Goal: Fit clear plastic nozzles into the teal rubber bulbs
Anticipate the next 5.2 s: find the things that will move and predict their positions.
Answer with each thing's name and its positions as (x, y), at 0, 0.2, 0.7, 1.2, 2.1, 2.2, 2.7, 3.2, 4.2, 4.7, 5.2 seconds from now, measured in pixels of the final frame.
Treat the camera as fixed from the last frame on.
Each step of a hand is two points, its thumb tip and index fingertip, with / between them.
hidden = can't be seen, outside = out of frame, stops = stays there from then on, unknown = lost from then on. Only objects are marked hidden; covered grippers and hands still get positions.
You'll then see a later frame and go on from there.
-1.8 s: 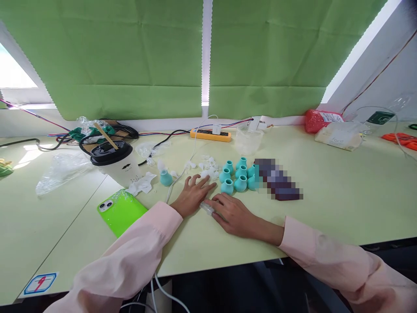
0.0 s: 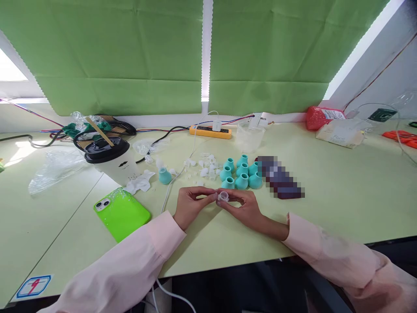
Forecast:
clear plastic connector tube: (223, 197) (224, 198) (226, 200) (225, 196) (226, 195) (226, 195) (227, 192) (228, 192) (224, 198) (223, 204) (223, 206)
left hand: (218, 196)/(217, 193) (217, 196)/(218, 194) (219, 198)/(221, 197) (220, 200)/(223, 195) (219, 199)/(223, 194) (219, 198)/(223, 194) (218, 200)/(227, 194) (213, 199)/(228, 192) (216, 198)/(223, 185) (224, 203)/(224, 202) (201, 183)/(200, 171)
right hand: (220, 203)/(217, 193) (219, 201)/(213, 190) (219, 205)/(222, 197) (220, 203)/(219, 195) (222, 203)/(220, 194) (222, 203)/(220, 195) (223, 200)/(221, 195) (224, 196)/(222, 195) (221, 204)/(217, 194) (219, 210)/(215, 198) (222, 213)/(219, 204)

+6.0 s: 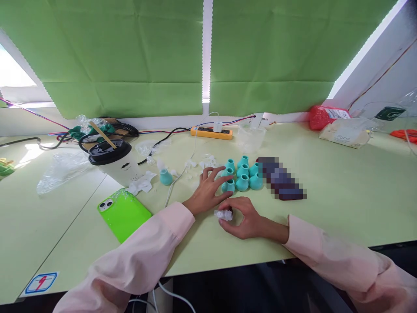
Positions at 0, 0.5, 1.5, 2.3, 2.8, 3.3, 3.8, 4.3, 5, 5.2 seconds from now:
teal rubber bulb: (229, 185) (213, 191) (205, 200) (206, 202) (206, 202) (177, 183) (175, 183) (177, 187) (179, 188) (180, 188)
clear plastic connector tube: (224, 215) (232, 194) (224, 198) (223, 200) (223, 199) (189, 170) (189, 172) (191, 174) (194, 174) (195, 174)
left hand: (231, 193)/(235, 179) (217, 193)/(217, 183) (212, 192)/(217, 196) (218, 203)/(215, 199) (220, 208)/(216, 197) (193, 179)/(188, 174) (192, 178)/(188, 175) (191, 180)/(191, 185) (194, 181)/(194, 185) (194, 180)/(194, 184)
right hand: (221, 220)/(221, 213) (232, 202)/(232, 185) (225, 205)/(223, 192) (223, 208)/(220, 195) (223, 205)/(220, 192) (216, 194)/(209, 191) (208, 183)/(208, 186) (202, 179)/(201, 168) (201, 178)/(201, 175) (199, 176)/(204, 174)

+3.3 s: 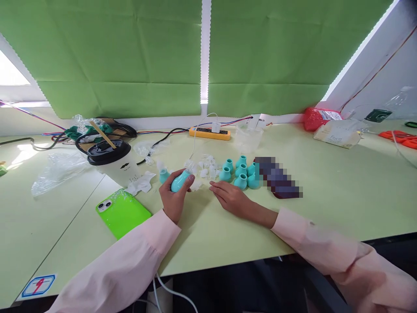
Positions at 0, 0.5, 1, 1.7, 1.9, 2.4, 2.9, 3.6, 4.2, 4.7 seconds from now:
teal rubber bulb: (179, 182) (179, 182) (181, 185) (184, 186) (184, 186) (186, 186) (191, 190) (194, 201) (194, 204) (195, 206)
clear plastic connector tube: (189, 170) (189, 171) (192, 173) (194, 173) (195, 174) (198, 175) (195, 175) (206, 196) (206, 200) (206, 200)
translucent pointed nozzle tip: hidden hidden hidden hidden hidden hidden hidden (219, 189) (217, 197) (215, 198)
left hand: (193, 178)/(188, 173) (192, 177)/(188, 175) (192, 179)/(191, 184) (194, 180)/(194, 184) (194, 179)/(194, 184) (197, 180)/(197, 183) (193, 179)/(199, 182) (210, 204)/(211, 194) stops
right hand: (216, 193)/(208, 190) (208, 182)/(207, 185) (202, 178)/(200, 168) (200, 178)/(200, 175) (199, 176)/(203, 174) (203, 179)/(203, 179) (202, 176)/(199, 174) (221, 194)/(225, 192) (218, 204)/(216, 192) (216, 198)/(215, 195)

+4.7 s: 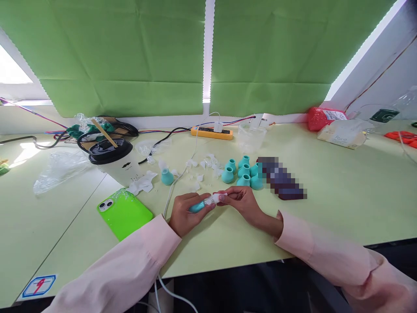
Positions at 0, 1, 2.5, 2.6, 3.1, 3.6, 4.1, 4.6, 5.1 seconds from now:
teal rubber bulb: (197, 207) (198, 207) (202, 207) (202, 206) (154, 187) (160, 190) stops
clear plastic connector tube: (209, 201) (210, 201) (214, 201) (214, 200) (164, 172) (156, 179) stops
translucent pointed nozzle tip: (218, 198) (220, 197) (225, 197) (225, 195) (169, 164) (154, 173) stops
clear plastic connector tube: (195, 186) (195, 186) (195, 186) (195, 186) (195, 186) (195, 186) (195, 186) (197, 190) (199, 195)
left hand: (214, 206)/(213, 196) (213, 205)/(212, 198) (213, 209)/(210, 197) (212, 207)/(210, 196) (170, 175)/(161, 175) (164, 187)/(156, 183) (165, 168)/(158, 154) (197, 194)/(202, 192) (206, 198)/(204, 194)
right hand: (220, 199)/(219, 196) (220, 201)/(216, 194) (219, 209)/(214, 192) (220, 208)/(215, 191) (219, 208)/(216, 203) (216, 207)/(213, 203) (210, 208)/(205, 194) (214, 198)/(207, 195) (217, 193)/(212, 195)

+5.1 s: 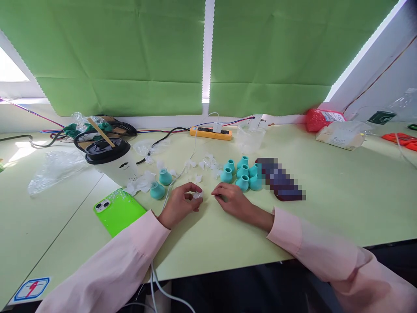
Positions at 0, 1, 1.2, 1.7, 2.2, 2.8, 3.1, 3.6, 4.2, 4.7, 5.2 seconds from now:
teal rubber bulb: (242, 183) (242, 183) (242, 183) (242, 183) (242, 183) (242, 183) (242, 183) (240, 183) (219, 192) (228, 199) (223, 202)
clear plastic connector tube: (197, 196) (206, 203) (206, 203) (205, 203) (204, 203) (203, 205) (204, 199) (203, 200) (200, 194) (208, 198) (208, 199)
left hand: (204, 199)/(202, 195) (210, 207)/(210, 199) (210, 207)/(209, 200) (211, 207)/(208, 198) (209, 208)/(207, 198) (207, 206)/(209, 198) (207, 202)/(210, 191) (207, 203)/(206, 197) (207, 200)/(203, 187) (210, 202)/(210, 191) (209, 201)/(205, 196)
right hand: (215, 194)/(210, 196) (217, 202)/(212, 205) (216, 203)/(211, 205) (217, 206)/(210, 210) (214, 212)/(210, 214) (212, 216)/(205, 212) (228, 188)/(227, 184) (235, 181)/(238, 177) (214, 202)/(213, 180) (222, 204)/(218, 193) (217, 205)/(215, 196)

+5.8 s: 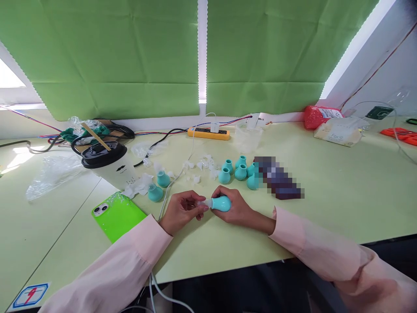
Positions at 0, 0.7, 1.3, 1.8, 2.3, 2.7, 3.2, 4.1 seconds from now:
teal rubber bulb: (221, 203) (221, 207) (223, 193) (221, 196) (221, 199) stops
clear plastic connector tube: (205, 204) (209, 211) (215, 188) (212, 191) (212, 192) (212, 191) (211, 195) (210, 196)
translucent pointed nozzle tip: (196, 179) (196, 179) (196, 179) (200, 184) (205, 189) (200, 186) (200, 190) (201, 193)
left hand: (209, 209)/(205, 204) (211, 217)/(212, 212) (199, 191)/(204, 178) (199, 184)/(201, 179) (204, 189)/(206, 186) (200, 189)/(201, 186) (201, 190)/(202, 189) (202, 192)/(204, 192)
right hand: (214, 209)/(214, 202) (216, 224)/(215, 209) (216, 198)/(217, 188) (213, 202)/(215, 193) (212, 201)/(215, 194) (213, 201)/(216, 195) (211, 203)/(212, 197) (210, 202)/(214, 202)

